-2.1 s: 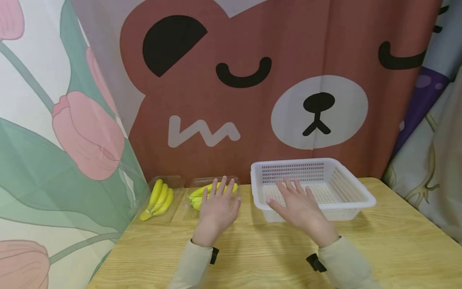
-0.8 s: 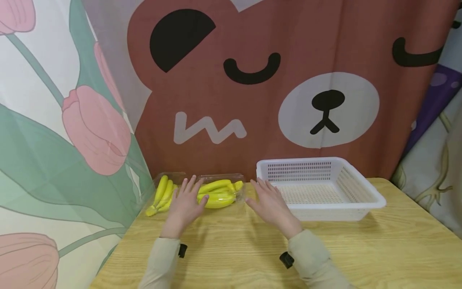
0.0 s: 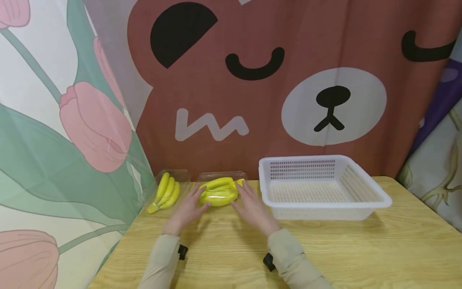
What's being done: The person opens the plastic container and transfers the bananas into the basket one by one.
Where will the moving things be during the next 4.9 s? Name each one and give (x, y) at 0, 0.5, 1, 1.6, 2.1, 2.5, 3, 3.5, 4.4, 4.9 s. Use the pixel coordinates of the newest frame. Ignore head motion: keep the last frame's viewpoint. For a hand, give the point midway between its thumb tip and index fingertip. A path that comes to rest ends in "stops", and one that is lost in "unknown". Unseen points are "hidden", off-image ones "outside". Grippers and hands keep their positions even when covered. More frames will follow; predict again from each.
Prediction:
clear plastic clamshell container: (221, 190) (221, 190) (219, 195) (220, 200) (219, 203) (220, 203) (220, 203) (221, 202) (223, 200) (226, 194)
yellow banana bunch: (220, 185) (220, 185) (219, 189) (219, 194) (217, 197) (217, 197) (218, 196) stops
yellow banana bunch: (219, 197) (219, 197) (217, 204) (218, 209) (218, 212) (217, 213) (218, 211) (219, 211) (222, 213) (222, 213)
left hand: (209, 195) (206, 195) (204, 203) (205, 210) (206, 209) (206, 208) (204, 206) (202, 202) unknown
right hand: (235, 193) (239, 195) (240, 199) (242, 208) (243, 209) (237, 208) (237, 207) (238, 197) (244, 187) (243, 184)

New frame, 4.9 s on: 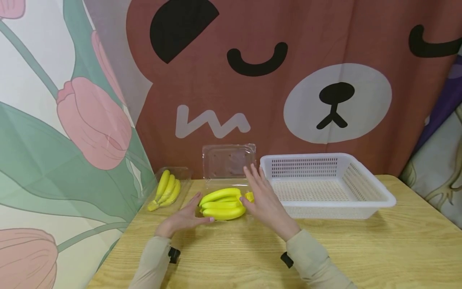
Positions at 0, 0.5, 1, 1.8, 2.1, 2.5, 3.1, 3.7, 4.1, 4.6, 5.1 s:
yellow banana bunch: (222, 195) (222, 195) (222, 195) (221, 196) (221, 195) (221, 197) (221, 196) (223, 191) (223, 189) (225, 187) (226, 184)
right hand: (244, 182) (244, 185) (235, 192) (227, 193) (228, 193) (230, 196) (231, 195) (234, 189) (234, 188) (237, 185) (239, 182)

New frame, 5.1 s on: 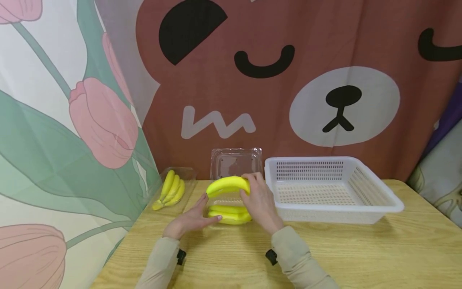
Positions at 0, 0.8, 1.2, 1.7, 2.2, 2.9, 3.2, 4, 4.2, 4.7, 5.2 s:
yellow banana bunch: (230, 185) (242, 176) (260, 174) (276, 169) (291, 169) (311, 170) (315, 174) (315, 183) (314, 185) (327, 177) (340, 186)
right hand: (243, 184) (256, 176) (273, 174) (290, 170) (305, 170) (328, 171) (331, 174) (328, 180) stops

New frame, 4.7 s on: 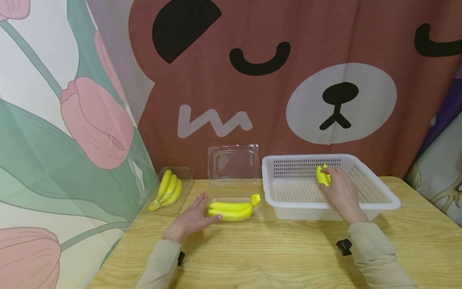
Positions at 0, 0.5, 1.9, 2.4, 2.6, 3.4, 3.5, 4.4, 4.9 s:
yellow banana bunch: (323, 176) (337, 185) stops
yellow banana bunch: (232, 211) (232, 211) (232, 211) (232, 211) (232, 211) (230, 208) (230, 208) (231, 205) (230, 196)
right hand: (324, 178) (323, 177) (251, 193) (236, 202) (235, 204) (228, 212) (228, 211) (228, 207) (225, 197)

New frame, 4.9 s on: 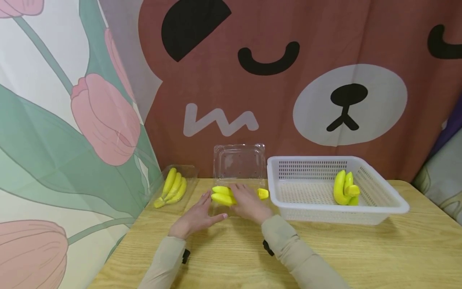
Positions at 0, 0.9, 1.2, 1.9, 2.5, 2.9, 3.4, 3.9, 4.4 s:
yellow banana bunch: (235, 196) (245, 179) (252, 176) (273, 171) (290, 170) (297, 170) (309, 172) (321, 175) (324, 179)
right hand: (230, 196) (240, 179) (247, 176) (267, 170) (283, 168) (291, 168) (304, 170) (315, 173) (318, 177)

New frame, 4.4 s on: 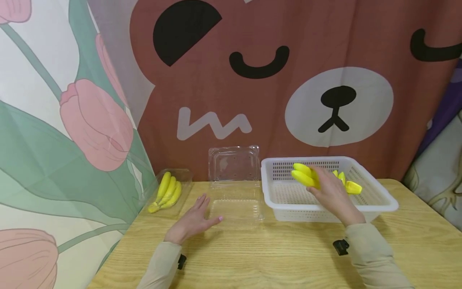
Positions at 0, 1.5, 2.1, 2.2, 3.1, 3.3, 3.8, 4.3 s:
yellow banana bunch: (315, 179) (302, 190) stops

